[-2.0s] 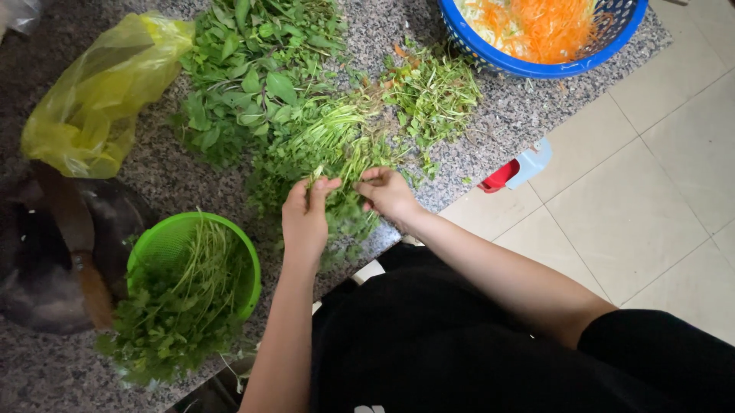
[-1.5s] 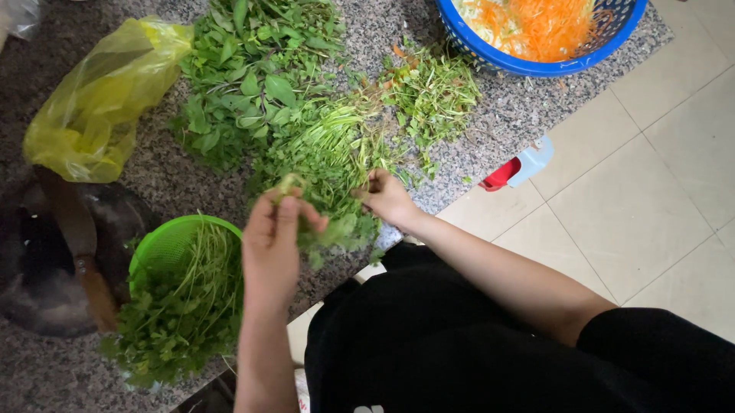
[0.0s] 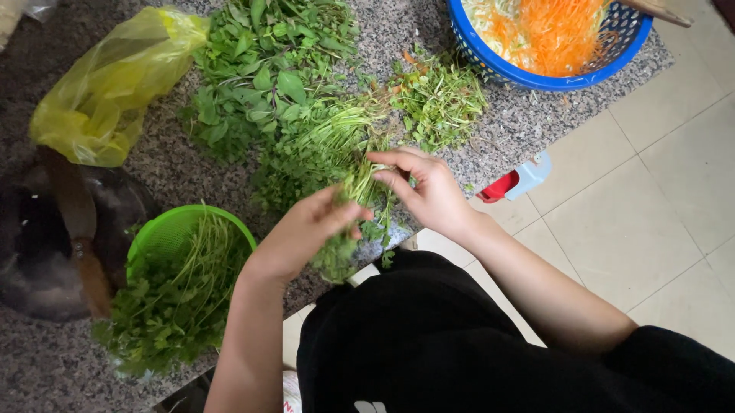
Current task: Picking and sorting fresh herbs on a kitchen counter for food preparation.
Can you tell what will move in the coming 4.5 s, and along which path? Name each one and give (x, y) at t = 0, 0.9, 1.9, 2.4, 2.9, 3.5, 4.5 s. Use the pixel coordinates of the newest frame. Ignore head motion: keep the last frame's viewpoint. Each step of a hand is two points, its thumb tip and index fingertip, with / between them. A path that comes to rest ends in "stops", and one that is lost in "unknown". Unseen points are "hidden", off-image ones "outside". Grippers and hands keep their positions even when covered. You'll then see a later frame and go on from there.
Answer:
small bunch of cilantro: (345, 224) (324, 243) (318, 253) (311, 278) (178, 281) hidden hidden
left hand: (359, 200)/(355, 189) (307, 199)/(334, 185) (309, 209)/(328, 201) (311, 230)/(323, 223) (217, 254)/(187, 244) (347, 196)/(343, 195) (365, 184)/(365, 184)
right hand: (377, 175)/(368, 159) (437, 113)/(453, 84) (342, 181)/(337, 177) (359, 152)/(353, 163) (430, 148)/(432, 139) (391, 182)/(396, 184) (369, 199)/(381, 197)

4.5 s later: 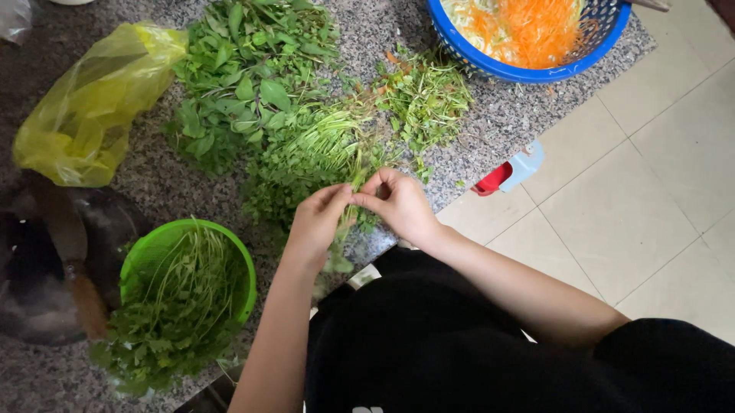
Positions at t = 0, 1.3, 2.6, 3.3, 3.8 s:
few cilantro sprigs: (342, 227) (327, 228) (153, 303) hidden hidden
left hand: (348, 188)/(349, 187) (337, 199)/(341, 203) (170, 268)/(166, 268) (313, 219)/(321, 211) (344, 196)/(337, 195)
right hand: (354, 203)/(366, 199) (363, 186)/(356, 183) (428, 134)/(418, 122) (354, 165)/(356, 162) (350, 175)/(353, 171)

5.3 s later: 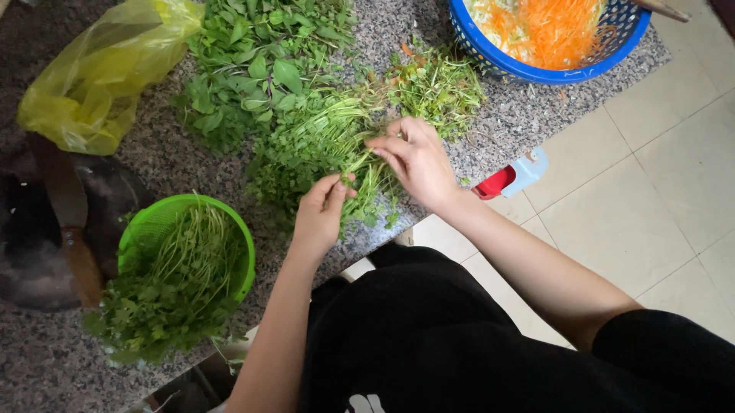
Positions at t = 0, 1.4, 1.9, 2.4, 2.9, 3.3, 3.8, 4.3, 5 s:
left hand: (343, 186)/(351, 178) (336, 180)/(342, 179) (341, 181)/(350, 181) (339, 182)/(346, 178) (333, 182)/(337, 172) (333, 182)/(336, 171) (331, 180)/(333, 169) (336, 181)/(335, 170) (364, 186)/(353, 167)
right hand: (373, 150)/(371, 146) (366, 172)/(364, 167) (359, 162)/(363, 162) (389, 129)/(383, 129) (409, 143)/(407, 147) (357, 193)/(360, 186) (412, 125)/(409, 130) (434, 116)/(431, 118) (376, 163)/(378, 156)

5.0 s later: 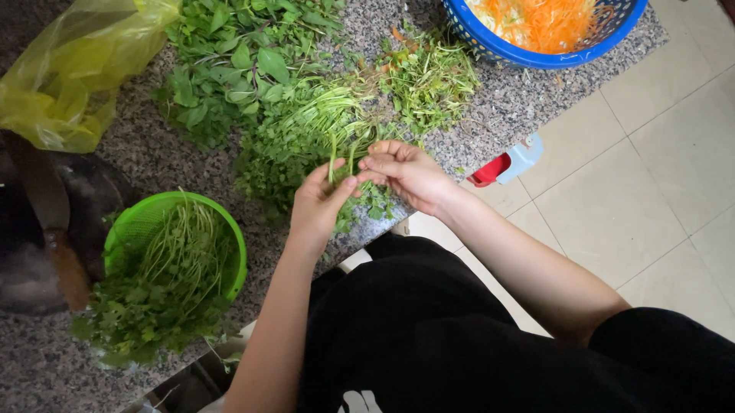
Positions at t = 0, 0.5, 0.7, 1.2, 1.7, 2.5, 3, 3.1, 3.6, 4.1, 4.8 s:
left hand: (355, 181)/(343, 161) (353, 183)/(337, 161) (350, 180)/(338, 161) (337, 180)/(339, 170) (335, 173)/(339, 169) (358, 191)/(358, 191) (357, 194)/(357, 194) (356, 192)/(356, 191) (344, 189)/(347, 196) (347, 189)/(350, 193) (358, 197)/(353, 198)
right hand: (367, 157)/(369, 149) (367, 176)/(362, 159) (369, 178)/(357, 154) (412, 127)/(410, 119) (373, 158)/(379, 156) (368, 159)/(370, 157) (367, 162)/(373, 166) (366, 158)/(369, 165) (433, 92)/(440, 81) (372, 172)/(361, 157) (381, 156)/(383, 152)

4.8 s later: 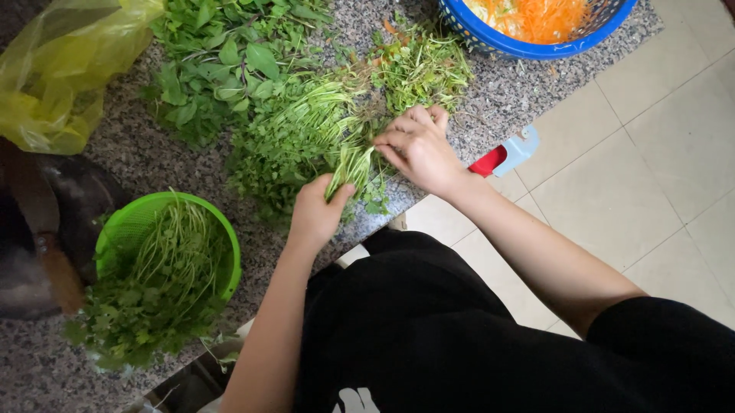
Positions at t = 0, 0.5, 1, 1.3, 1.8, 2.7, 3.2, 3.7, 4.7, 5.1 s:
thick bunch of cilantro: (335, 192) (327, 191) (336, 191) (338, 192) (334, 192) (340, 192) (337, 189) (327, 183) (289, 184) (260, 212)
left hand: (353, 191)/(348, 193) (340, 190)/(344, 197) (343, 184)/(352, 186) (350, 183)/(360, 192) (349, 184)/(346, 193) (361, 189)/(356, 193) (352, 183)/(352, 201) (345, 172)/(346, 184) (285, 161)/(315, 169) (231, 171)/(252, 174)
right hand: (376, 149)/(378, 145) (412, 117)/(418, 65) (357, 168)/(359, 161) (363, 177)/(353, 160) (377, 156)/(380, 150) (381, 140)/(373, 144) (387, 151)/(365, 137) (377, 154)/(371, 153) (457, 92)/(448, 78) (394, 182)/(376, 186)

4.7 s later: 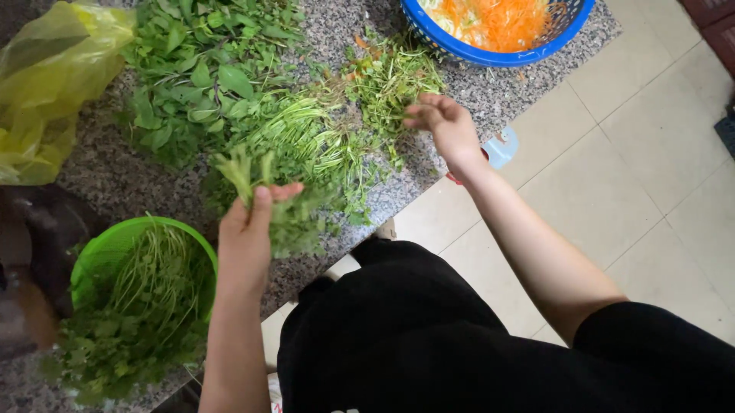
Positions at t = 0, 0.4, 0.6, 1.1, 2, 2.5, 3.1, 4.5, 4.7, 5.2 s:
thick bunch of cilantro: (266, 209) (239, 238) (226, 241) (267, 243) (37, 366) (153, 302) hidden hidden hidden hidden
thin cilantro sprig: hidden hidden hidden hidden hidden hidden hidden (349, 194) (348, 201) (325, 200)
left hand: (261, 187)/(292, 192) (207, 200)/(229, 201) (192, 206)/(223, 204) (251, 212)/(262, 207) (94, 310)/(103, 309) (221, 261)/(155, 252) (251, 228)/(233, 202) (348, 183)/(352, 183) (348, 182)/(347, 181) (300, 165)/(320, 166)
right hand: (428, 107)/(418, 95) (374, 198)/(356, 203) (379, 180)/(367, 179) (352, 145)/(355, 148) (329, 187)/(324, 186) (358, 170)/(354, 167) (396, 154)/(386, 150) (355, 192)/(355, 194) (353, 201)/(353, 202) (357, 183)/(352, 184)

